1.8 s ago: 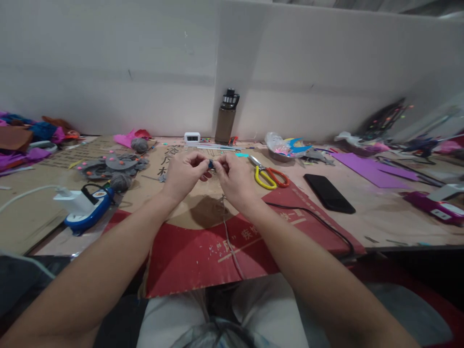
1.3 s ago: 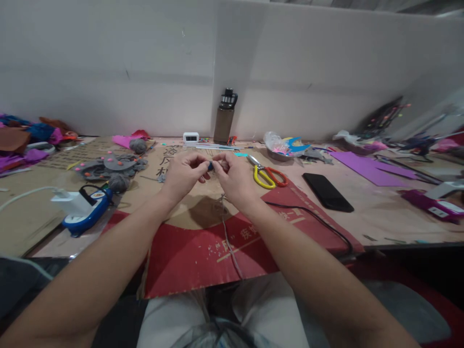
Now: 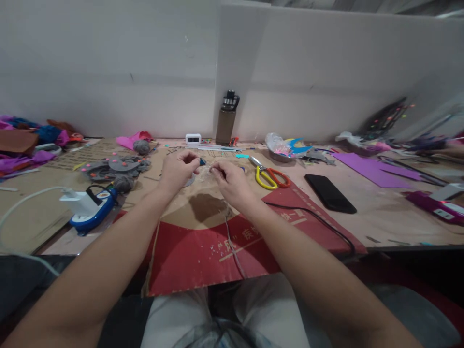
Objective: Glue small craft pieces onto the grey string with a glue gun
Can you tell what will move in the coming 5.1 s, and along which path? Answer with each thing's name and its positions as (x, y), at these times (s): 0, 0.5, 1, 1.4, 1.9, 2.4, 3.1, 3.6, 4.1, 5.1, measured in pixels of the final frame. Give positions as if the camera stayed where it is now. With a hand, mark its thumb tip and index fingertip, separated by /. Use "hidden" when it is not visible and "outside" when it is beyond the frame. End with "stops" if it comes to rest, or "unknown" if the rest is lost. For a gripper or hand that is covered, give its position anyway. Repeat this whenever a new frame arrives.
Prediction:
small teal craft piece: (202, 162) (172, 145) (181, 146) (187, 153) (188, 152) (191, 153) (190, 153) (194, 153) (206, 162) (213, 163)
grey string: (227, 224) (193, 210) (198, 225) (198, 226) (196, 227) (195, 226) (195, 227) (196, 226) (198, 229) (216, 229)
blue glue gun: hidden (234, 174) (234, 159) (233, 149) (215, 153) (216, 155) (215, 155) (226, 158) hidden hidden
left hand: (200, 161)/(201, 162) (171, 146)/(169, 146) (179, 145)/(176, 147) (185, 151)/(183, 155) (188, 152)/(184, 155) (190, 151)/(188, 156) (190, 152)/(188, 155) (192, 152)/(192, 154) (202, 160)/(205, 160) (214, 166)/(217, 160)
right hand: (214, 170)/(210, 175) (193, 209)/(188, 213) unknown

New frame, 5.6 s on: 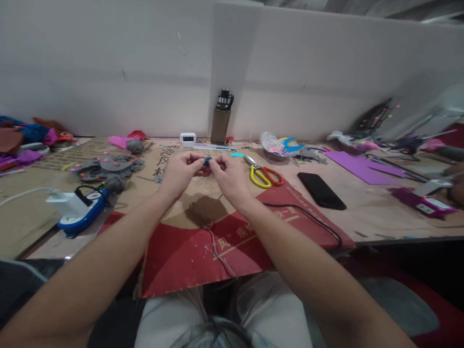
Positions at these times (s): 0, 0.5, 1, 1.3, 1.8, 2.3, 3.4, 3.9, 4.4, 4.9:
small teal craft piece: (207, 162) (206, 165) (210, 166) (206, 168) (207, 168) (183, 149) (185, 151) stops
grey string: (210, 229) (210, 228) (211, 226) (211, 227) (211, 225) (226, 222) (210, 216) stops
blue glue gun: hidden hidden hidden hidden hidden (228, 173) (225, 151) (213, 151) (210, 154) (210, 154)
left hand: (208, 160)/(207, 160) (209, 161)/(208, 163) (209, 163)/(211, 163) (209, 165)/(207, 166) (208, 166)/(208, 168) (184, 148)/(183, 151) (185, 150)/(183, 153) stops
right hand: (211, 160)/(212, 168) (212, 161)/(213, 165) (214, 162)/(214, 167) (210, 163)/(210, 167) (211, 164)/(211, 168) (195, 191)/(194, 199) (224, 169)/(224, 163) (212, 168)/(210, 162) stops

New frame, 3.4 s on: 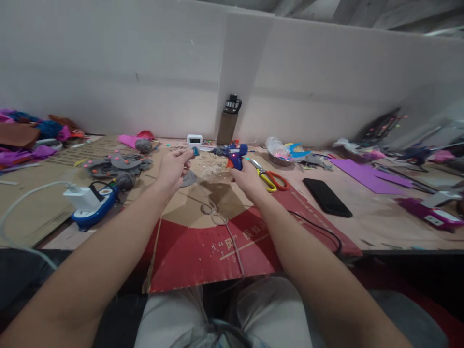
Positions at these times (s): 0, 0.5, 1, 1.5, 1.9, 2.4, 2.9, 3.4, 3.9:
small teal craft piece: (195, 152) (195, 154) (196, 154) (197, 154) (194, 152) (196, 154) (192, 152) (206, 155) (216, 164)
grey string: (217, 217) (217, 216) (217, 215) (216, 214) (215, 212) (213, 211) (208, 210) (213, 215) (222, 217)
blue glue gun: (233, 153) (224, 153) (220, 155) (220, 155) (219, 156) (221, 155) (232, 151) hidden hidden
left hand: (195, 150)/(193, 154) (194, 153)/(192, 157) (195, 153)/(193, 157) (194, 153)/(193, 157) (193, 152)/(191, 156) (194, 152)/(193, 157) (192, 151)/(190, 154) (202, 156)/(204, 156) (214, 162)/(214, 163)
right hand: (231, 171)/(231, 165) (220, 170)/(219, 164) (218, 171)/(216, 165) (218, 171)/(216, 165) (218, 172)/(215, 162) (218, 171)/(216, 162) (225, 167)/(227, 161) (221, 161)/(227, 161) (222, 161)/(223, 164)

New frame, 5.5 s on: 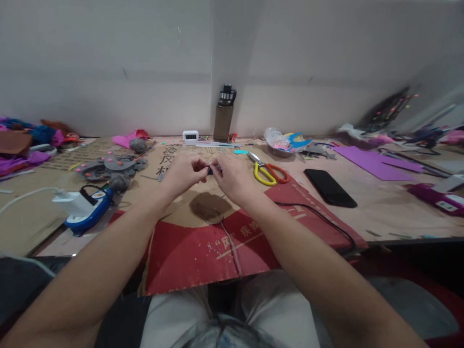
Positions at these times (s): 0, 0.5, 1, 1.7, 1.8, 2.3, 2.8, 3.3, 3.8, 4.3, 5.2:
small teal craft piece: (210, 170) (204, 162) (188, 151) (182, 144) (182, 145) (180, 148) (182, 150) (181, 150) (184, 148) (202, 156) (206, 157)
grey string: (219, 218) (218, 219) (216, 214) (213, 212) (214, 212) (212, 207) (213, 209) (212, 209) (213, 210) (216, 212) (220, 214)
blue glue gun: hidden hidden (235, 168) (227, 170) (229, 168) (218, 144) (213, 149) (212, 150) (221, 160) hidden hidden
left hand: (208, 171)/(211, 171) (203, 161)/(202, 162) (188, 149)/(185, 151) (180, 143)/(178, 145) (181, 145)/(178, 146) (179, 147)/(174, 151) (183, 149)/(177, 153) (182, 149)/(177, 152) (181, 147)/(180, 150) (197, 157)/(199, 157) (205, 157)/(203, 156)
right hand: (213, 166)/(211, 168) (212, 165)/(213, 168) (205, 172)/(202, 178) (231, 179)/(234, 180) (230, 177)/(231, 176) (218, 167)/(213, 157) (216, 168)/(210, 160) (215, 168)/(210, 162) (224, 174)/(226, 169) (204, 161)/(211, 155) (212, 156)/(214, 163)

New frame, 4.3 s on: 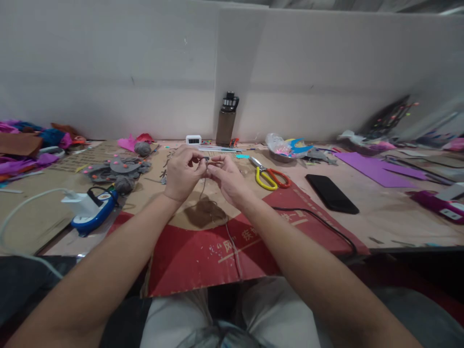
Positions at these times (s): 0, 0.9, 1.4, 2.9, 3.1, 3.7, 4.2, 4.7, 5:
small teal craft piece: (206, 160) (210, 161) (215, 163) (212, 167) (212, 167) (215, 167) (216, 173) (212, 167) (215, 170)
grey string: (219, 216) (223, 217) (225, 216) (227, 221) stops
left hand: (201, 161)/(203, 161) (209, 161)/(207, 160) (215, 163)/(215, 160) (214, 166)/(215, 168) (213, 167)/(213, 168) (217, 167)/(217, 168) (218, 171)/(219, 170) (214, 165)/(212, 168) (216, 167)/(214, 170)
right hand: (208, 165)/(215, 159) (216, 160)/(218, 167) (220, 160)/(221, 162) (218, 167)/(218, 170) (217, 168)/(218, 171) (220, 164)/(221, 167) (218, 168)/(221, 172) (217, 167)/(218, 163) (218, 166)/(218, 170)

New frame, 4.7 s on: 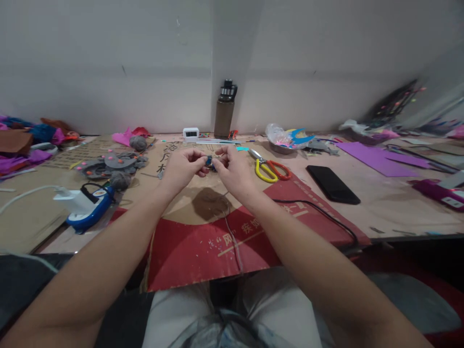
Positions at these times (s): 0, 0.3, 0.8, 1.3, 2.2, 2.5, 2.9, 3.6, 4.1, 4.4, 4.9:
small teal craft piece: (209, 160) (212, 163) (197, 149) (192, 147) (186, 151) (188, 151) (188, 151) (187, 149) (197, 148) (207, 153) (210, 156)
grey string: (225, 217) (225, 216) (225, 218) (216, 208) (212, 209) (213, 209) (214, 209) (213, 209) (213, 209) (217, 209) (223, 212)
blue glue gun: hidden hidden (231, 170) (226, 169) (215, 147) (214, 148) (213, 149) (221, 161) (225, 167) hidden hidden
left hand: (211, 157)/(210, 161) (213, 160)/(212, 163) (197, 148)/(197, 151) (193, 145)/(191, 149) (185, 148)/(185, 153) (187, 149)/(187, 153) (187, 148)/(188, 152) (187, 147)/(187, 152) (194, 148)/(195, 148) (203, 153)/(204, 153) (207, 156)/(210, 154)
right hand: (214, 160)/(215, 156) (215, 159)/(215, 163) (202, 184)/(198, 191) (230, 177)/(234, 176) (215, 165)/(212, 160) (214, 167)/(212, 162) (213, 166)/(209, 159) unknown

